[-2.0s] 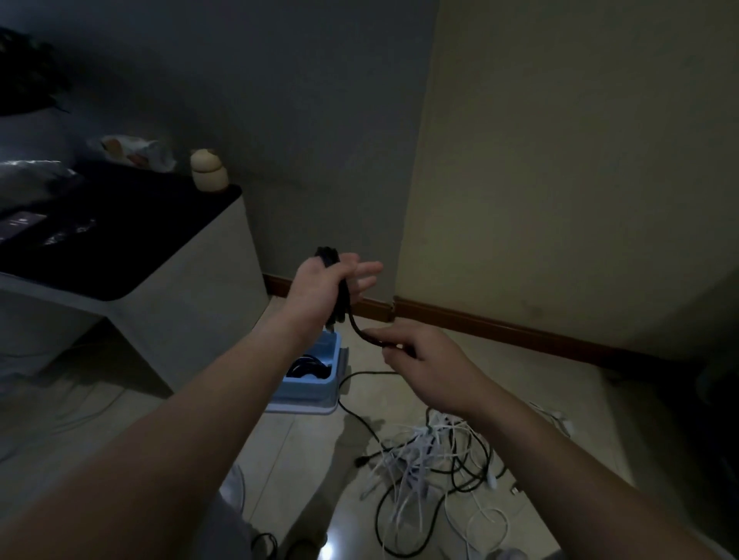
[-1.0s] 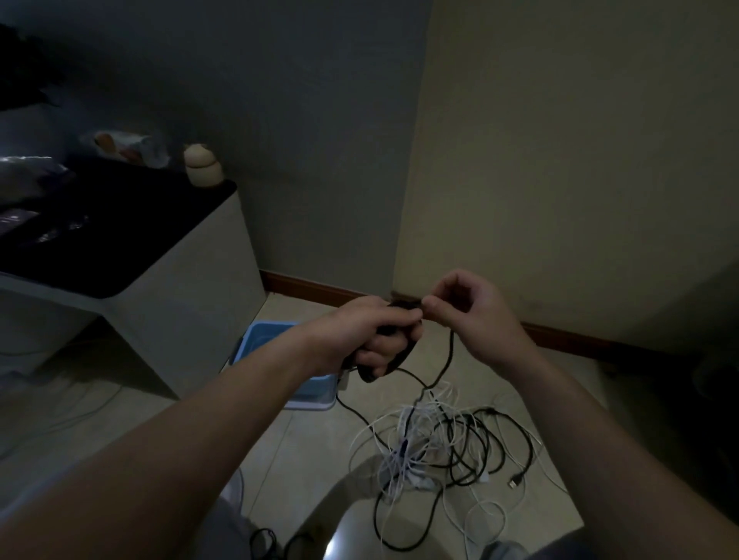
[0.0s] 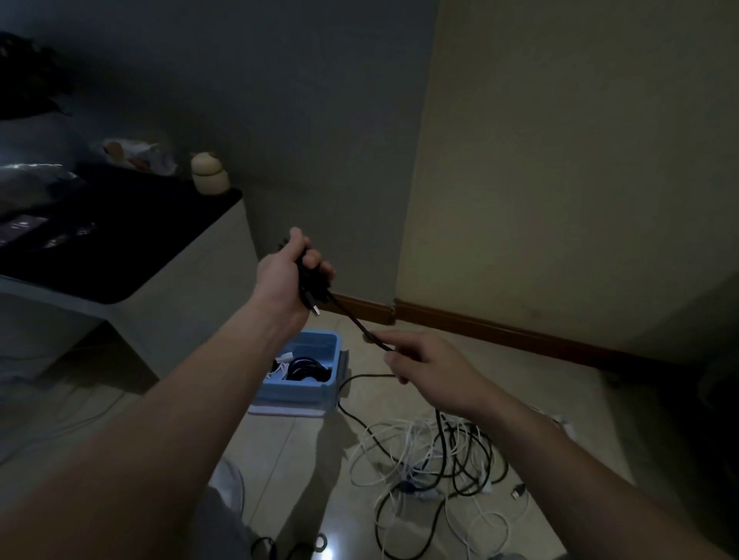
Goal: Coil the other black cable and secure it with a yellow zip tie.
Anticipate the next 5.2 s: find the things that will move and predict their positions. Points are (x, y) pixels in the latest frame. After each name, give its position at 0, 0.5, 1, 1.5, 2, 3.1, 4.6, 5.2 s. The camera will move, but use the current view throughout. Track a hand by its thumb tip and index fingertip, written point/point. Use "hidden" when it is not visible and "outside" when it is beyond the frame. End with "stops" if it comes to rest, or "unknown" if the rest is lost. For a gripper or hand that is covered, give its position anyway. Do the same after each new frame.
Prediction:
black cable (first): (312, 284) (364, 295) (411, 338) (409, 333) (346, 299) (381, 349) (366, 325) (353, 358)
left hand: (299, 230)/(311, 247) (382, 287)/(378, 324) (423, 315)/(414, 337) (412, 304)/(396, 324) (332, 255)/(351, 267) (408, 312)/(407, 360) (333, 301)/(367, 325) (338, 330)/(342, 370)
right hand: (385, 350)/(361, 329) (388, 320)/(368, 319) (428, 293)/(432, 305) (435, 296)/(431, 311) (392, 344)/(368, 343) (406, 315)/(440, 327) (396, 282)/(379, 308) (372, 336)/(347, 356)

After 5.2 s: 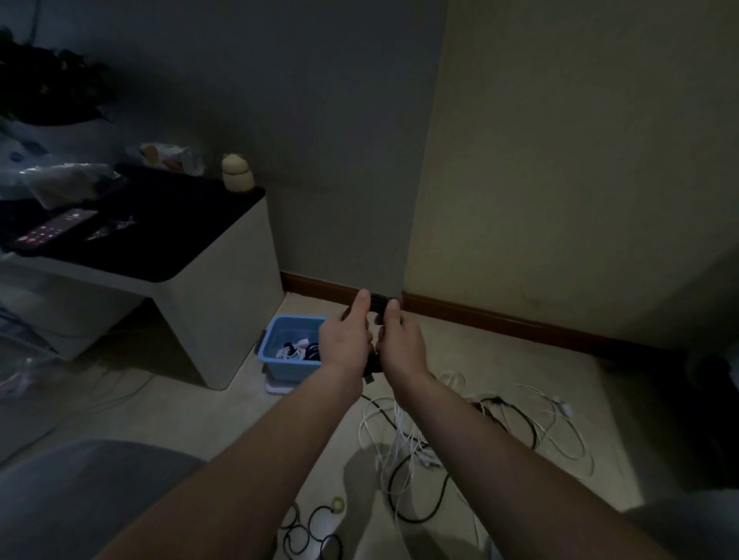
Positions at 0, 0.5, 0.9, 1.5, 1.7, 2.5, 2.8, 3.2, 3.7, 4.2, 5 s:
black cable (first): (376, 318) (359, 393) (329, 422) (324, 413) (326, 401) (366, 301) (374, 298) (371, 302) (364, 296) (353, 299) (377, 307)
yellow tie: (337, 505) (337, 505) (337, 505) (337, 497) (340, 466) (396, 309) (394, 293) (393, 297) (386, 290) (398, 292) (454, 264)
left hand: (365, 293)/(368, 325) (352, 356)/(349, 383) (333, 397)/(316, 421) (329, 392)/(314, 412) (332, 377)/(321, 394) (389, 276)/(366, 299) (388, 263)/(375, 289) (391, 279)/(377, 292) (374, 280)/(363, 291) (358, 285)/(346, 293) (387, 290)/(375, 301)
right hand: (392, 300)/(371, 318) (377, 372)/(361, 384) (366, 461)/(356, 459) (340, 506)/(342, 501) (336, 471)/(346, 482) (388, 313)/(383, 318) (393, 289)/(384, 300) (392, 288)/(387, 302) (392, 280)/(407, 299) (431, 265)/(433, 294) (448, 247)/(435, 247)

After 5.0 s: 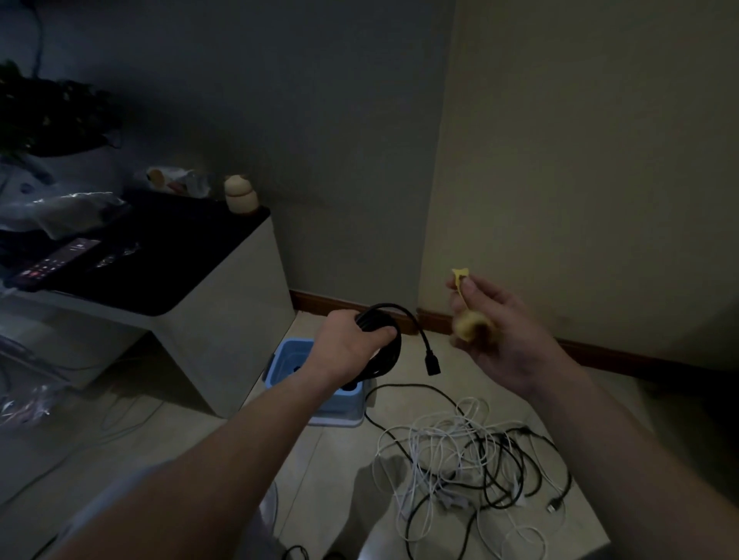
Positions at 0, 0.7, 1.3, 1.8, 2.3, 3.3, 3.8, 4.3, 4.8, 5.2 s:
black cable (first): (382, 346) (412, 316) (418, 313) (419, 319) (421, 321) (409, 339) (410, 346) (412, 354) (418, 365) (417, 364)
yellow tie: (466, 309) (433, 329) (443, 327) (441, 334) (440, 333) (417, 342) (421, 349) (418, 348) (420, 343) (421, 341)
left hand: (393, 328)/(380, 339) (427, 322)/(411, 331) (438, 319)/(417, 324) (433, 329)/(415, 321) (422, 333)/(425, 308) (417, 324)/(407, 320) (417, 332)/(409, 327) (409, 308)/(410, 329) (410, 318)/(421, 336) (410, 312)/(419, 332)
right hand: (460, 284)/(444, 285) (435, 287)/(427, 305) (446, 289)/(434, 302) (432, 299)/(444, 313) (437, 299)/(447, 314) (413, 341)/(411, 344) (414, 340)/(412, 350) (412, 335)/(423, 353) (421, 345)/(417, 324) (422, 345)/(422, 329)

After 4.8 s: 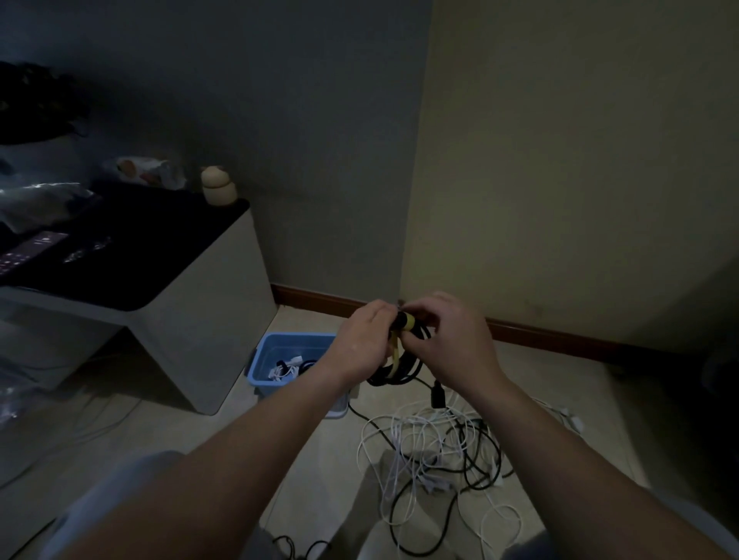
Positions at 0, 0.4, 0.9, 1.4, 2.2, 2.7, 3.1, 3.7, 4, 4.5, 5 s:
black cable (first): (400, 352) (399, 351) (400, 354) (401, 357) (394, 361) (389, 363) (390, 364) (392, 362) (393, 366) (389, 360) (381, 360)
yellow tie: (402, 331) (402, 329) (410, 318) (410, 319) (409, 321) (404, 322) (406, 323) (407, 322) (411, 327) (406, 317) (388, 324)
left hand: (392, 307)/(402, 324) (392, 301)/(400, 321) (393, 300)/(403, 330) (399, 300)/(412, 319) (397, 306)/(408, 309) (391, 306)/(400, 309) (393, 311)/(405, 317) (396, 308)/(404, 315) (397, 312)/(406, 317) (389, 306)/(397, 312) (377, 307)/(386, 313)
right hand: (403, 334)/(399, 313) (403, 333)/(403, 317) (404, 333)/(401, 313) (403, 336)/(393, 314) (389, 344)/(392, 318) (382, 346)/(394, 318) (386, 349)/(405, 321) (409, 307)/(404, 301) (407, 318)/(426, 299) (413, 307)/(417, 303) (389, 319)/(388, 319)

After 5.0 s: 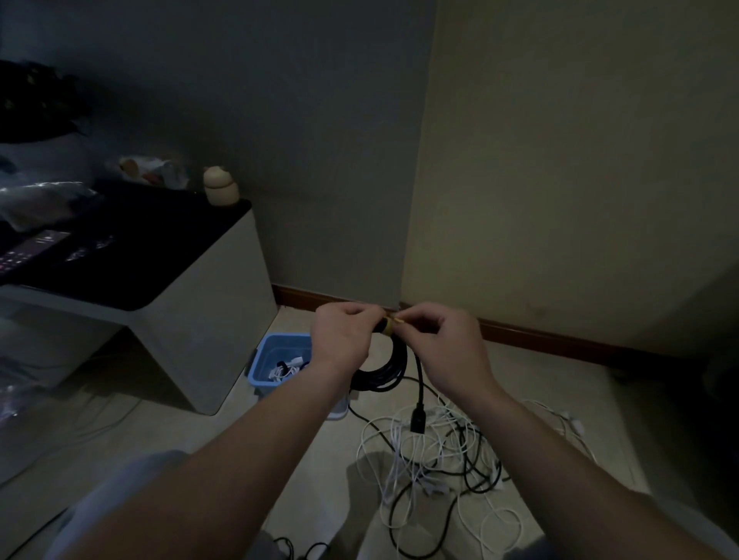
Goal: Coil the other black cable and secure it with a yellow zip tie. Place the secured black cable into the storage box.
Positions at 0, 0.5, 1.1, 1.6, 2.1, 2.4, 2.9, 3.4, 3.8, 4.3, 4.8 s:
black cable (first): (382, 363) (381, 365) (380, 370) (375, 376) (353, 373) (338, 337) (315, 319) (315, 358) (318, 383) (335, 383) (326, 379)
yellow tie: (389, 326) (385, 326) (385, 329) (385, 339) (363, 334) (357, 312) (334, 304) (330, 348) (330, 354) (329, 361) (329, 368)
left hand: (379, 309)/(388, 315) (375, 310)/(384, 321) (375, 321)/(377, 335) (372, 324)/(378, 338) (351, 318)/(359, 329) (327, 321)/(327, 333) (302, 305)/(302, 303) (301, 347)/(304, 344) (308, 374)/(304, 373) (328, 367)/(326, 377) (419, 405)/(415, 410)
right hand: (391, 321)/(390, 321) (388, 333)/(386, 329) (386, 340)/(386, 337) (375, 346)/(380, 329) (348, 343)/(356, 328) (339, 319)/(353, 306) (318, 305)/(323, 294) (321, 347)/(324, 339) (331, 369)/(329, 368) (360, 370)/(356, 368) (472, 421)/(463, 416)

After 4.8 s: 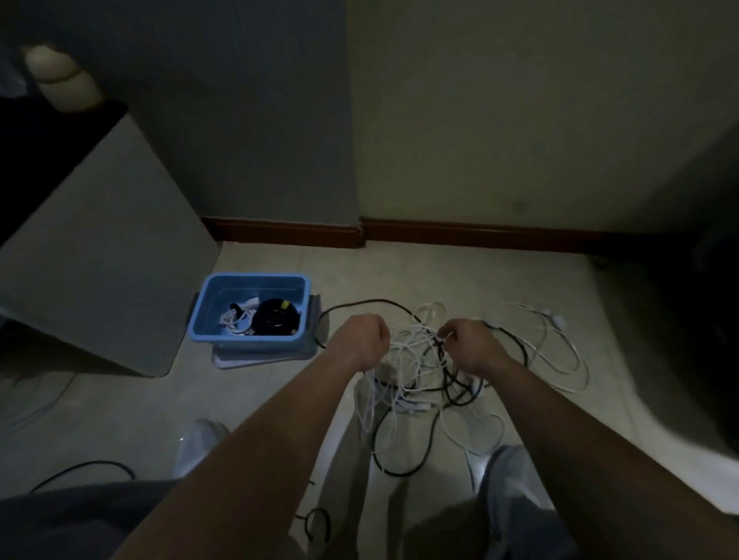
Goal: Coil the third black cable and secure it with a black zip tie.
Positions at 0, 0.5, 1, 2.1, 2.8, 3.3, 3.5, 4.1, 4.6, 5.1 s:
black cable with ferrite bead: (450, 381) (450, 381) (472, 377) (448, 357) (441, 374) (425, 348) (409, 344) (410, 353) (403, 363) (404, 362)
left hand: (386, 335)/(383, 341) (450, 356)/(453, 341) (459, 360)/(464, 340) (434, 212)/(442, 270) (322, 197)/(352, 212) (301, 129)/(323, 133) (230, 124)/(256, 113) (272, 168)/(298, 164) (329, 214)/(340, 274) (349, 200)/(348, 250)
right hand: (449, 341)/(439, 336) (513, 381)/(512, 366) (507, 364)/(525, 356) (435, 248)/(435, 252) (394, 175)/(383, 199) (369, 178)/(377, 226) (365, 228)/(356, 242) (321, 269)/(306, 274) (325, 255)/(339, 227) (366, 205)/(380, 194)

